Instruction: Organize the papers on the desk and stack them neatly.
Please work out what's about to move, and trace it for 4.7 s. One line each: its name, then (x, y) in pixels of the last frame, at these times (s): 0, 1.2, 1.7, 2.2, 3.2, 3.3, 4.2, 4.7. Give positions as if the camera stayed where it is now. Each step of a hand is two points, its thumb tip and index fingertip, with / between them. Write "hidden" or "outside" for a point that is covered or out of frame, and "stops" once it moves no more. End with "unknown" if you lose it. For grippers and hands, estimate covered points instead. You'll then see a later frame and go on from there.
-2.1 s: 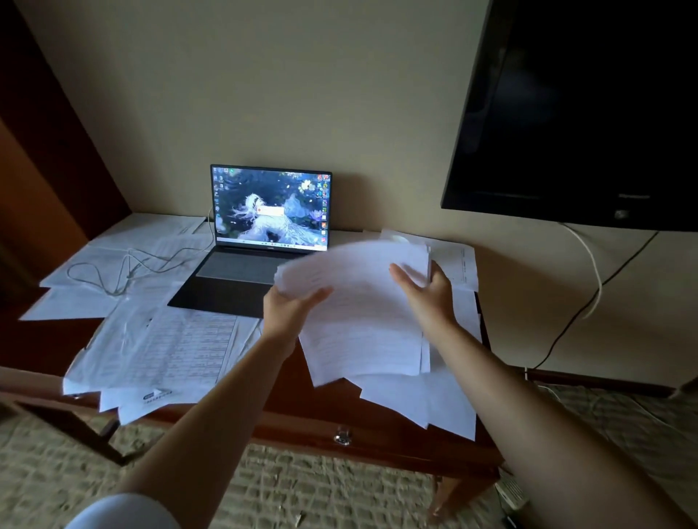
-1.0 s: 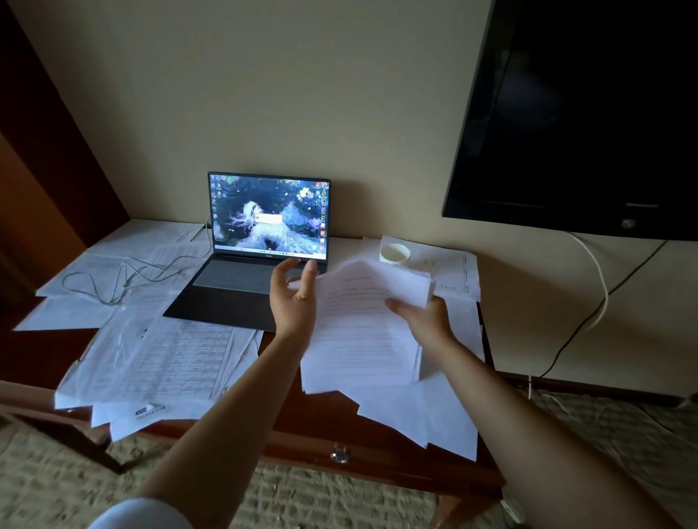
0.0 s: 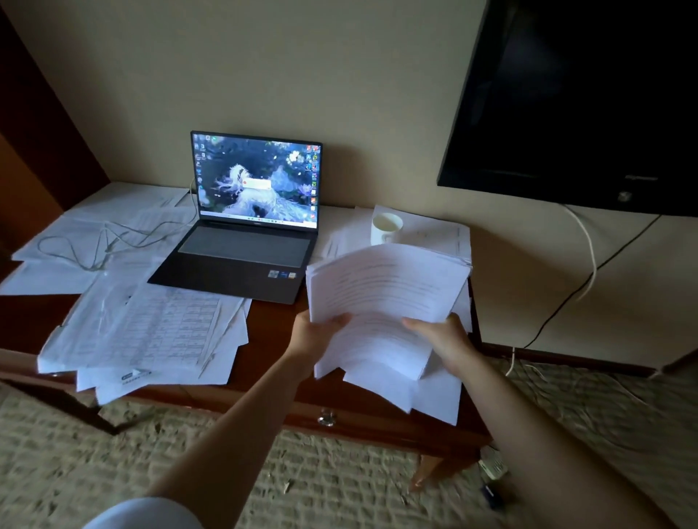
thick stack of printed papers: (380, 308) (252, 311) (120, 298) (27, 282) (61, 307) (65, 308) (60, 271) (60, 271)
left hand: (351, 318)/(343, 313) (221, 341)/(214, 338) (13, 327)/(19, 320) outside outside outside outside/(8, 277) (126, 336)/(149, 332)
right hand: (399, 317)/(407, 308) (290, 297)/(287, 289) (116, 286)/(122, 276) (24, 260)/(30, 252) (38, 299)/(44, 305) (44, 298)/(46, 304) (49, 291)/(63, 288) (185, 357)/(193, 347)

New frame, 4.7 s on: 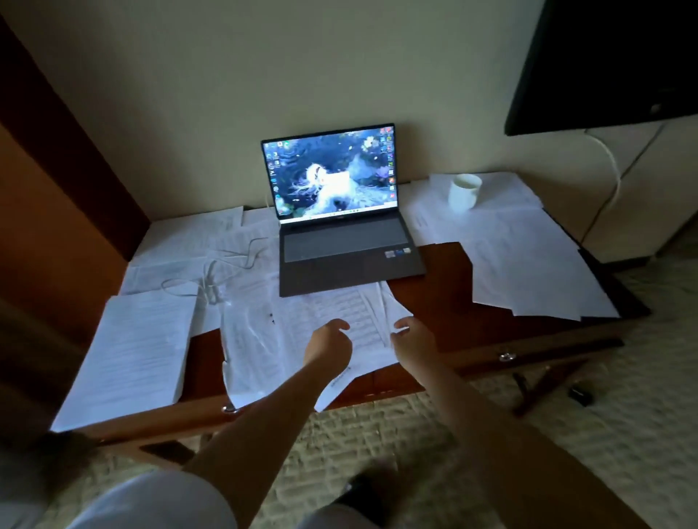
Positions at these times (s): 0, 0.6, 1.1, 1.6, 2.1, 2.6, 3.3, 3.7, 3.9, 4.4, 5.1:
bunch of white papers with blank top sheet: (549, 281) (549, 281) (549, 280) (548, 293) (534, 270) (474, 242) (470, 243) (525, 272) (534, 280) (542, 269) (539, 267)
left hand: (338, 334)/(350, 326) (467, 290)/(471, 288) (503, 288)/(483, 279) (515, 310)/(519, 308) (510, 305)/(498, 308) (481, 295)/(485, 285) (478, 297)/(476, 288) (497, 303)/(499, 297) (491, 310)/(486, 310) (502, 325)/(490, 318) (512, 305)/(508, 308)
right hand: (397, 335)/(394, 327) (520, 300)/(513, 295) (558, 288)/(585, 281) (570, 300)/(571, 302) (573, 285)/(574, 288) (538, 280)/(528, 257) (533, 300)/(541, 304) (549, 276)/(542, 276) (567, 278)/(568, 255) (556, 283)/(566, 297) (531, 311)/(525, 311)

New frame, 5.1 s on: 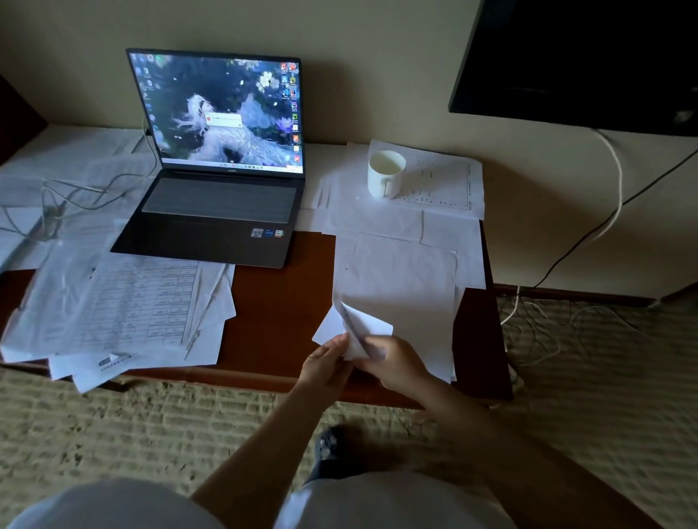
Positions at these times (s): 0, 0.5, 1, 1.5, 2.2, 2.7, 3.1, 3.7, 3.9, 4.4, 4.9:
bunch of white papers with blank top sheet: (395, 302) (394, 302) (398, 304) (394, 302) (395, 298) (395, 304) (390, 306) (400, 340) (383, 359) (385, 407) (403, 368)
left hand: (346, 338)/(351, 337) (333, 345)/(337, 338) (352, 343)/(350, 350) (351, 316)/(359, 328) (330, 335)/(330, 341) (338, 339)/(347, 323) (348, 324)/(339, 320) (358, 333)/(351, 324) (353, 336)/(340, 330) (355, 407)/(335, 391) (340, 356)/(326, 358)
right hand: (350, 355)/(355, 351) (368, 340)/(368, 337) (365, 342)/(367, 331) (369, 330)/(364, 335) (410, 296)/(412, 291) (378, 328)/(379, 337) (382, 313)/(377, 317) (437, 355)/(446, 351) (422, 375)/(430, 371) (425, 390)/(430, 386) (470, 367)/(461, 354)

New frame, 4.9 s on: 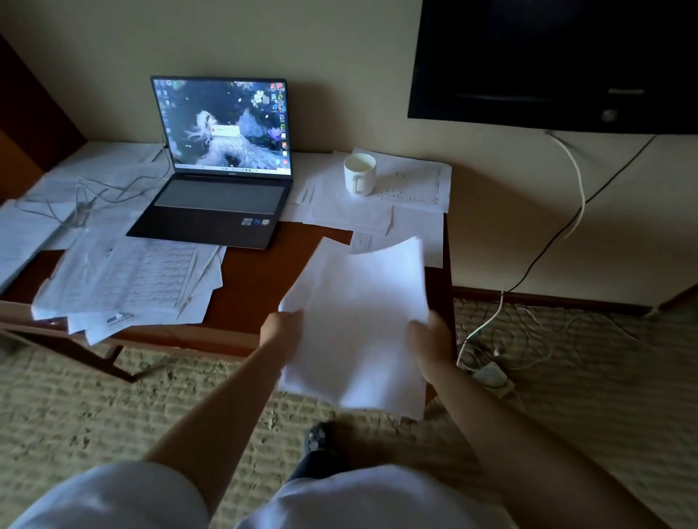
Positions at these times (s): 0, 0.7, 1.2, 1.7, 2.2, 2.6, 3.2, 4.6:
bunch of white papers with blank top sheet: (358, 327) (390, 290) (414, 262) (422, 283) (417, 273) (418, 281) (392, 291) (361, 184)
text sheet with a red stamp: hidden (327, 278) (306, 222) (344, 292) (332, 278) (315, 289) (297, 289) hidden
left hand: (303, 313)/(293, 319) (304, 291)/(302, 292) (333, 269)/(337, 260) (332, 285)/(330, 298) (327, 277)/(303, 286) (302, 279)/(297, 290) (296, 276)/(310, 292) (336, 226)/(321, 211)

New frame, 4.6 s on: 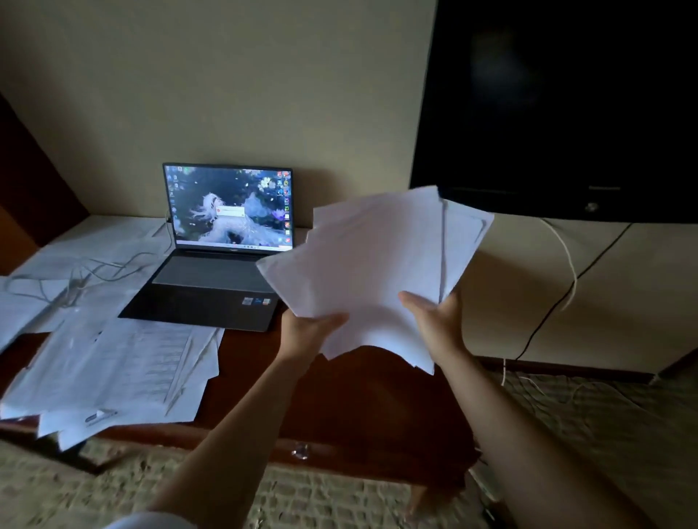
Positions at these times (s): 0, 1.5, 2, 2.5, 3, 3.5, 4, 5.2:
bunch of white papers with blank top sheet: (371, 278) (370, 325) (371, 376) (362, 367) (361, 348) (353, 338) (350, 344) (378, 334)
white mug: (361, 252) (361, 252) (361, 252) (361, 252) (361, 252) (363, 251) (330, 252) (306, 261)
left hand: (346, 321)/(330, 304) (360, 350)/(349, 355) (335, 421)/(338, 389) (323, 380)/(324, 378) (323, 342)/(319, 342) (311, 328)/(311, 333) (308, 344)/(317, 330) (337, 325)/(348, 313)
right hand: (402, 299)/(424, 274) (435, 355)/(429, 335) (434, 377)/(415, 364) (416, 364)/(401, 355) (419, 316)/(413, 320) (359, 262)/(355, 264) (332, 263)/(327, 271) (383, 284)/(384, 265)

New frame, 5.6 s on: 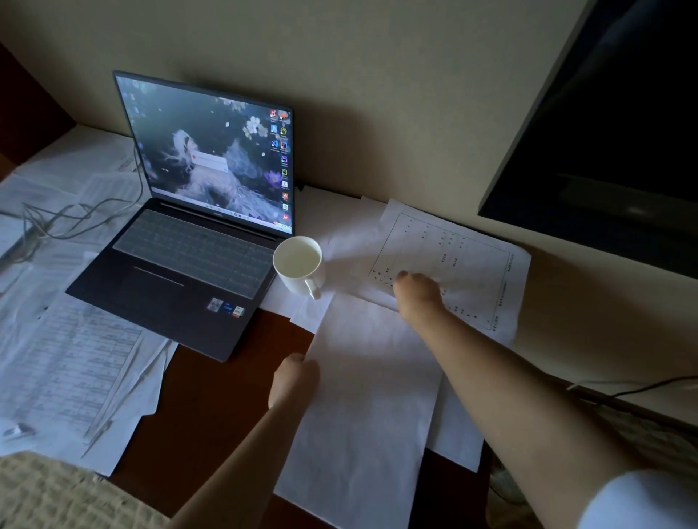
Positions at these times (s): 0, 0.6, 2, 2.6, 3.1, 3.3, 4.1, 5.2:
bunch of white papers with blank top sheet: (363, 404) (370, 457) (366, 523) outside outside outside outside outside
sheet printed with a bordered table: (449, 270) (403, 332) (376, 416) (344, 415) (324, 506) (330, 460) (344, 462) hidden
mostly blank sheet with a strip of print: (456, 428) (456, 428) (456, 428) (454, 433) outside outside outside outside
left hand: (308, 365)/(319, 364) (321, 411)/(333, 383) (331, 443)/(321, 409) (289, 448)/(290, 416) (289, 483)/(289, 462) (276, 486)/(282, 463) (284, 489)/(292, 463) (309, 465)/(306, 455)
right hand: (415, 297)/(412, 285) (427, 377)/(409, 382) (448, 412)/(469, 409) (465, 397)/(458, 395) (356, 511)/(347, 511) (416, 470)/(414, 441) (446, 513)/(455, 499) (406, 486)/(412, 459)

